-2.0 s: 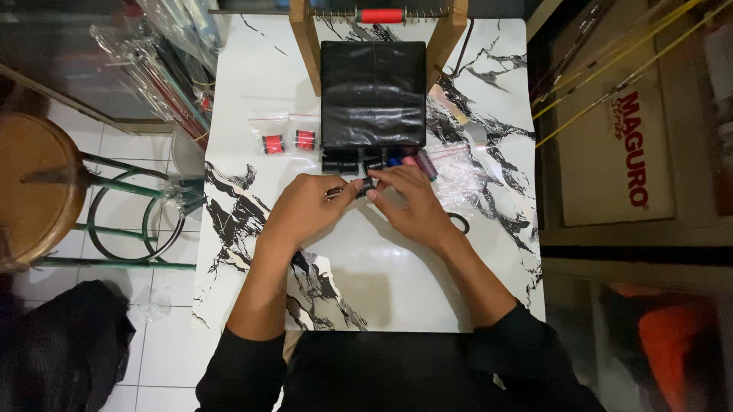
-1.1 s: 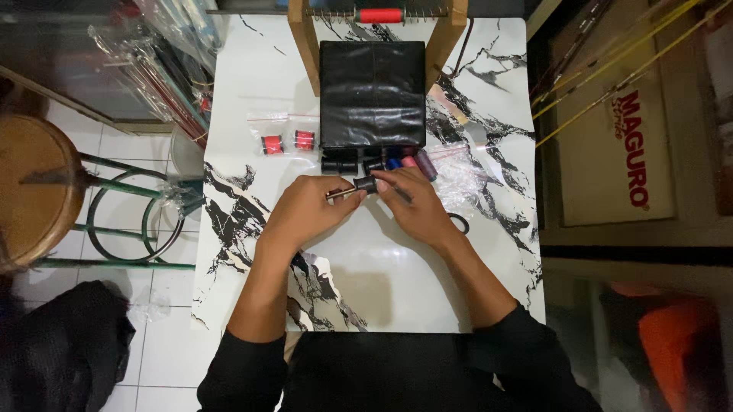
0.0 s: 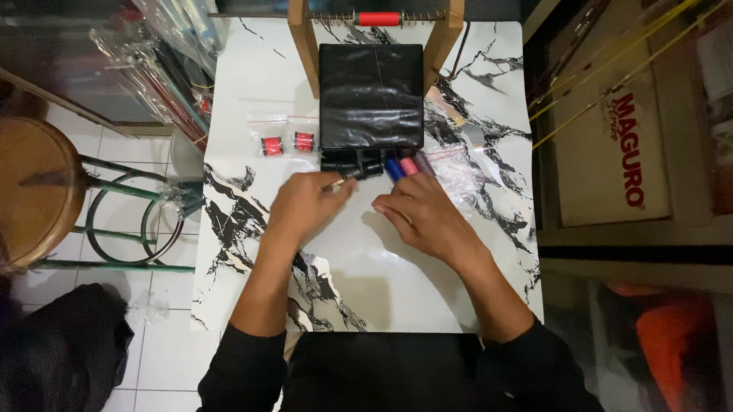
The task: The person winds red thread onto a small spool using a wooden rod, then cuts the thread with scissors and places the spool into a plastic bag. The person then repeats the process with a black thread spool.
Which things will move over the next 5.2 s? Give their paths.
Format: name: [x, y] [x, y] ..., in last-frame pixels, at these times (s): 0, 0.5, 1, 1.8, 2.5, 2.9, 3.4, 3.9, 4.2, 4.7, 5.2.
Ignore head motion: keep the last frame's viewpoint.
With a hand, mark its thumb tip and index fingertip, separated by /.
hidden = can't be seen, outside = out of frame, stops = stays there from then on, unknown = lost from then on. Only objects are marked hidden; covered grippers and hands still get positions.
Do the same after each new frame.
small black spool: [356, 173] [371, 183] [382, 210] [382, 202] [382, 207] [369, 198] [372, 197] [383, 216] [384, 206] [366, 185] [386, 211]
thin dark wooden rod: [336, 184] [345, 195] [358, 215] [353, 211] [354, 213] [344, 204] [343, 204] [357, 216] [357, 213] [336, 195] [354, 218]
left hand: [354, 185]/[346, 198] [366, 196]/[361, 190] [376, 220]/[372, 213] [380, 212]/[378, 205] [371, 218]/[376, 213] [365, 204]/[364, 214] [361, 205]/[362, 202] [375, 228]/[377, 223] [365, 215]/[374, 211] [351, 192]/[361, 183] [365, 216]/[377, 213]
right hand: [380, 207]/[375, 204] [381, 204]/[374, 202] [390, 183]/[381, 183] [390, 183]/[375, 183] [382, 188]/[374, 185] [383, 224]/[379, 223] [381, 200]/[372, 201] [379, 196]/[374, 196] [382, 186]/[374, 192] [385, 197]/[377, 197] [388, 181]/[380, 180]

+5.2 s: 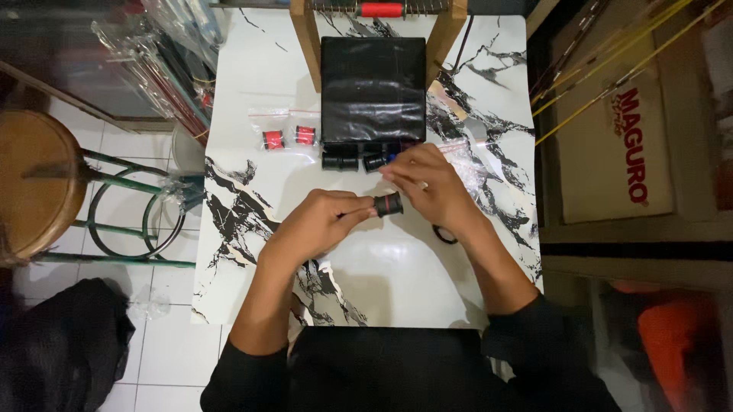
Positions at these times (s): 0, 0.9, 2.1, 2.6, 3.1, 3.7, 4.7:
small black spool: [388, 205] [359, 184] [365, 191] [386, 209] [392, 227] [380, 206] [389, 233]
thin dark wooden rod: [356, 212] [332, 195] [333, 200] [353, 215] [358, 225] [347, 209] [354, 229]
left hand: [368, 210]/[379, 207] [343, 191]/[353, 187] [353, 200]/[360, 189] [364, 215]/[374, 210] [369, 230]/[379, 225] [359, 212]/[371, 208] [365, 235]/[377, 232]
right hand: [391, 175]/[383, 174] [382, 227]/[373, 226] [383, 220]/[375, 225] [397, 217]/[395, 221] [405, 204]/[394, 203] [407, 208]/[393, 203] [404, 200]/[394, 198]

